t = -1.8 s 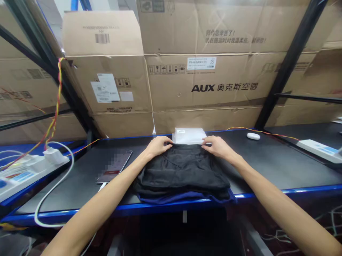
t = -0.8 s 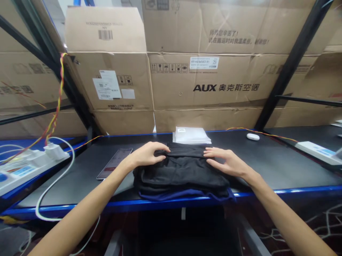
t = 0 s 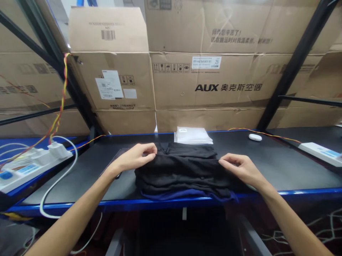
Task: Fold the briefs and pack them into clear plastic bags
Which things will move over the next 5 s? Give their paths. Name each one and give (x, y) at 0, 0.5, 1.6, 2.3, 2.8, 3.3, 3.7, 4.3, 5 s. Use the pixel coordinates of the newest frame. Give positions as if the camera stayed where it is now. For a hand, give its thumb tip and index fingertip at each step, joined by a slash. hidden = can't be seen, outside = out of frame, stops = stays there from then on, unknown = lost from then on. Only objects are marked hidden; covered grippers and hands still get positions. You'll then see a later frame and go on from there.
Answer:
black briefs: (184, 160) (185, 157) (180, 157) (191, 157) (191, 158) (207, 157) (207, 159) (199, 162) (200, 163)
left hand: (155, 156)/(155, 159) (157, 154)/(155, 154) (164, 146)/(161, 145) (184, 157)/(184, 156) (170, 165)/(163, 169) (200, 157)/(203, 149) (211, 179)/(213, 162) (174, 169)/(176, 156) (184, 151)/(184, 143)
right hand: (220, 161)/(220, 166) (212, 160)/(215, 157) (186, 169)/(180, 160) (204, 164)/(197, 156) (209, 166)/(202, 157) (223, 165)/(217, 157) (222, 161)/(216, 155) (200, 173)/(190, 158) (200, 174)/(191, 157)

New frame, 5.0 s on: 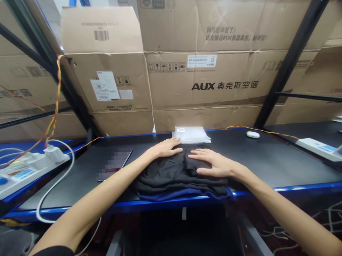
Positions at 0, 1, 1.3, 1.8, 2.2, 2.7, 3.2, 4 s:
black briefs: (198, 162) (197, 163) (197, 162) (194, 158) (180, 160) (178, 162) (179, 161) (174, 150)
clear plastic bag: (191, 134) (178, 143) (177, 144) (175, 144) (175, 143) (175, 143) (176, 142) (174, 141)
left hand: (182, 151)/(182, 143) (166, 156)/(176, 153) (171, 152)/(172, 158) (172, 154)/(173, 152) (170, 155)/(174, 159) (170, 158)/(175, 158) (169, 155)/(173, 156) (167, 152)/(169, 147)
right hand: (198, 173)/(189, 157) (201, 174)/(188, 158) (200, 169)/(190, 161) (197, 163)/(189, 157) (184, 167)/(175, 161) (184, 170)/(172, 164) (184, 172)/(171, 162) (175, 153)/(172, 151)

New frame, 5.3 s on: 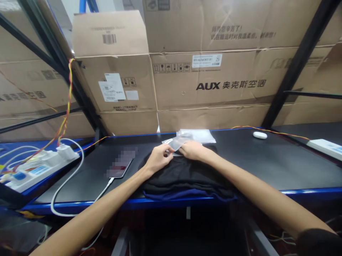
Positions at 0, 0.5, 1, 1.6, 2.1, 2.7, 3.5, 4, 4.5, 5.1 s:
black briefs: (179, 145) (179, 145) (178, 144) (181, 145) (184, 145) (181, 144) (184, 143) (182, 143) (178, 143) (161, 136)
clear plastic bag: (178, 141) (179, 141) (179, 141) (181, 144) (183, 143) (180, 143) (184, 144) (182, 144) (178, 143) (159, 137)
left hand: (172, 154)/(175, 153) (171, 155)/(175, 154) (163, 150)/(169, 148) (177, 154)/(179, 149) (179, 148)/(179, 149) (189, 158)/(189, 157) (171, 148)/(170, 150) (162, 148)/(164, 145) (171, 150)/(177, 143) (164, 142)/(162, 137)
right hand: (179, 149)/(177, 148) (183, 147)/(177, 146) (187, 156)/(179, 154) (198, 152)/(190, 151) (196, 155)/(191, 155) (194, 155)/(191, 157) (199, 153)/(195, 154) (201, 152)/(196, 152) (195, 155)/(190, 150) (194, 164)/(188, 156)

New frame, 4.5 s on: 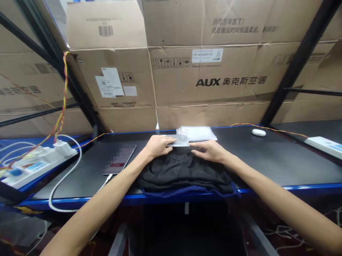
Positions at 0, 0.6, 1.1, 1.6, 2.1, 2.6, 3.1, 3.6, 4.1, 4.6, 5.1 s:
black briefs: (176, 139) (159, 133) stops
black briefs: (184, 164) (184, 164) (184, 164) (186, 163) (186, 161) (187, 162) (186, 162) (186, 160) (185, 156) (180, 156) (179, 155)
clear plastic bag: (176, 140) (157, 134) stops
left hand: (170, 146)/(176, 140) (163, 139)/(161, 134) (182, 162)/(184, 149) (174, 146)/(175, 141) (170, 143)/(174, 141) (168, 154)/(174, 157) (162, 180)/(165, 171) (157, 174)/(157, 177) (159, 154)/(157, 156) (150, 159)/(136, 167) (154, 147)/(152, 146)
right hand: (194, 151)/(189, 146) (192, 160)/(187, 153) (193, 164)/(185, 150) (200, 143)/(196, 142) (205, 144)/(201, 144) (207, 157)/(203, 159) (215, 178)/(210, 174) (218, 167)/(212, 167) (210, 157)/(211, 159) (193, 162)/(189, 155) (185, 176)/(177, 162)

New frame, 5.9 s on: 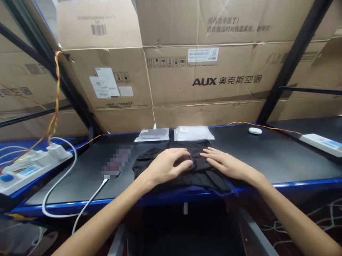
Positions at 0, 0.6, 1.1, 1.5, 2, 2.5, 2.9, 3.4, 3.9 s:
black briefs: (194, 156) (192, 157) (209, 161) (207, 161) (201, 162) (201, 162) (201, 162) (200, 162) (197, 158)
clear plastic bag: (193, 133) (193, 133) (193, 133) (193, 133) (193, 133) (193, 133) (191, 133) (182, 138) (179, 140)
left hand: (191, 162)/(190, 157) (174, 156)/(170, 156) (219, 174)/(219, 162) (193, 164)/(194, 151) (175, 159)/(177, 151) (183, 147)/(186, 142) (175, 143)/(183, 141) (175, 153)/(183, 150) (173, 148)/(174, 149)
right hand: (208, 162)/(200, 155) (212, 159)/(204, 150) (224, 160)/(216, 154) (216, 153)/(208, 144) (201, 164)/(193, 154) (202, 164)/(193, 153) (204, 170)/(193, 153) (205, 169)/(192, 157) (203, 163)/(193, 157)

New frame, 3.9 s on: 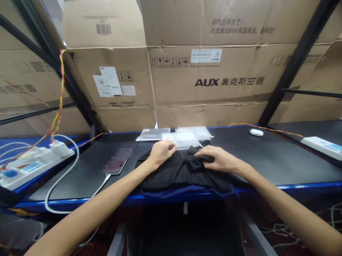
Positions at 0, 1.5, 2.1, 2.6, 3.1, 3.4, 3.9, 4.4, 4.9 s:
black briefs: (199, 159) (183, 147) (182, 145) (182, 142) (181, 142) (179, 142) (181, 143) (182, 142) (184, 142)
left hand: (174, 148)/(175, 148) (175, 147)/(180, 146) (171, 146)/(176, 145) (170, 146)/(174, 146) (168, 146)/(171, 147) (161, 144)/(166, 145) (176, 150)/(179, 146) (173, 145)/(176, 146) (180, 149)/(179, 148)
right hand: (204, 163)/(194, 157) (186, 146)/(185, 145) (189, 150)/(180, 144) (182, 151)/(181, 148) (183, 147)/(177, 146) (188, 155)/(180, 154) (198, 151)/(191, 151) (196, 153)/(191, 153) (195, 154)/(189, 154)

